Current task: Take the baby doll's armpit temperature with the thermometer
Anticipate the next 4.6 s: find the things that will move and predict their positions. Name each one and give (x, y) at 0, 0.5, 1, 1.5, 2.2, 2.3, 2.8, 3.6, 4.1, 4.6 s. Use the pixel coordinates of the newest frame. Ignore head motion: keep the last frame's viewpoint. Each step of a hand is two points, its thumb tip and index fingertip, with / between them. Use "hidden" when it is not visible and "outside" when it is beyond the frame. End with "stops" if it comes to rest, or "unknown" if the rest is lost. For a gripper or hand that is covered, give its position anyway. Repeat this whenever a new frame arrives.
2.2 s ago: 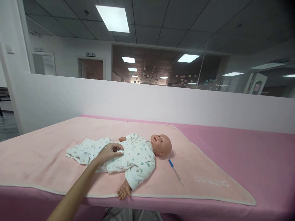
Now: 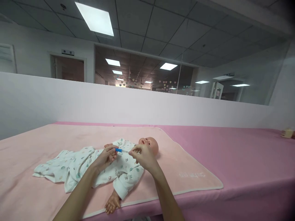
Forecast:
glass thermometer with blue end: (126, 152) (138, 123) (143, 137) (148, 153) (156, 168) stops
left hand: (117, 149)/(118, 147) (114, 144)/(118, 139) (116, 145)/(118, 144) (112, 141)/(115, 146) (135, 149)/(135, 150) (134, 150)/(135, 150) (131, 147)/(133, 148) (131, 151)/(134, 149) (132, 148)/(132, 149) (129, 145)/(132, 145)
right hand: (130, 151)/(131, 154) (137, 122)/(130, 127) (147, 136)/(145, 135) (146, 149)/(139, 153) unknown

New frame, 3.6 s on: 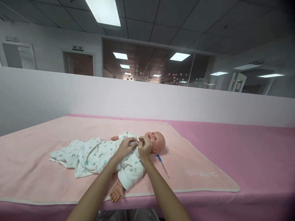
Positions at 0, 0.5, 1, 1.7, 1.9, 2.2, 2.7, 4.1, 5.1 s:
left hand: (136, 144)/(139, 143) (138, 142)/(138, 143) (135, 138)/(138, 138) (126, 147)/(129, 145) (127, 146)/(129, 146) (126, 143)/(128, 143) (127, 145)/(129, 143) (117, 146)/(110, 150) (116, 150)/(114, 147)
right hand: (142, 142)/(138, 140) (142, 144)/(138, 141) (139, 143)/(135, 138) (136, 145)/(131, 142) (130, 147)/(128, 146) (127, 146)/(127, 146) (129, 145)/(129, 146) stops

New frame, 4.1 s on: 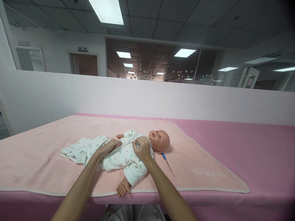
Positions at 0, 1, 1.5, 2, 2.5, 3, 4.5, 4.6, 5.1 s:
left hand: (122, 144)/(115, 148) (121, 148)/(119, 145) (122, 149)/(122, 150) (121, 148)/(121, 146) (121, 142)/(118, 149) (142, 145)/(143, 142) (130, 137)/(127, 135) (130, 137)/(127, 135) (130, 136)/(129, 130)
right hand: (135, 142)/(135, 144) (135, 142)/(134, 144) (135, 142)/(134, 144) (135, 142)/(134, 144) (154, 145)/(151, 145) (171, 167)/(171, 171) (142, 140)/(140, 137) (142, 140)/(140, 137) (141, 139)/(139, 139)

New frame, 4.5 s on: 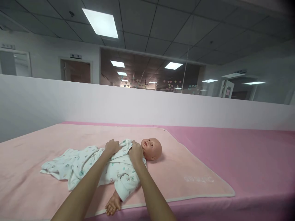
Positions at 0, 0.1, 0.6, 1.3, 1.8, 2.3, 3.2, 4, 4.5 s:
right hand: (134, 148)/(132, 146) (135, 148)/(132, 145) (133, 147)/(132, 148) (147, 147)/(142, 147) (158, 138)/(159, 142) (157, 140)/(154, 141) (157, 140)/(154, 140) (158, 139)/(156, 138) (158, 139)/(156, 138)

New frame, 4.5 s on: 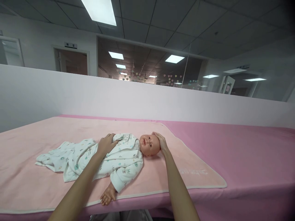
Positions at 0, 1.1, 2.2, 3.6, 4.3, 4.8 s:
glass thermometer with blue end: hidden hidden hidden (131, 129) (122, 134) (122, 135)
left hand: (117, 140)/(116, 137) (118, 139)/(115, 136) (116, 138)/(111, 139) (115, 137)/(114, 137) (113, 132)/(115, 131) (116, 136)/(116, 133)
right hand: (155, 133)/(153, 132) (156, 133)/(154, 134) (128, 146)/(127, 145) (142, 126)/(141, 125) (129, 134)/(129, 132) (131, 134)/(131, 132)

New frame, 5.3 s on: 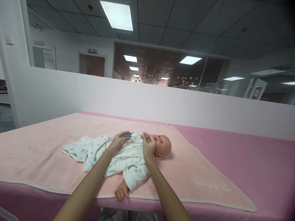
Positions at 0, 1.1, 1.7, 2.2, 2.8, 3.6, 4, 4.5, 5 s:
glass thermometer with blue end: (135, 136) (135, 137) (135, 137) (135, 139) (135, 139) (134, 137) (175, 163) (179, 171) (180, 171)
left hand: (130, 137)/(129, 133) (128, 138)/(128, 132) (128, 139)/(127, 133) (127, 141)/(127, 134) (127, 140)/(126, 133) (124, 139)/(122, 129) (130, 135)/(131, 130) (147, 160)/(153, 146) (145, 142)/(147, 141)
right hand: (144, 136)/(144, 133) (144, 136)/(143, 133) (144, 137)/(144, 133) (144, 141)/(144, 133) (143, 140)/(141, 135) (144, 136)/(142, 135) (185, 172)/(184, 168) (186, 179)/(182, 175) (146, 146)/(141, 144)

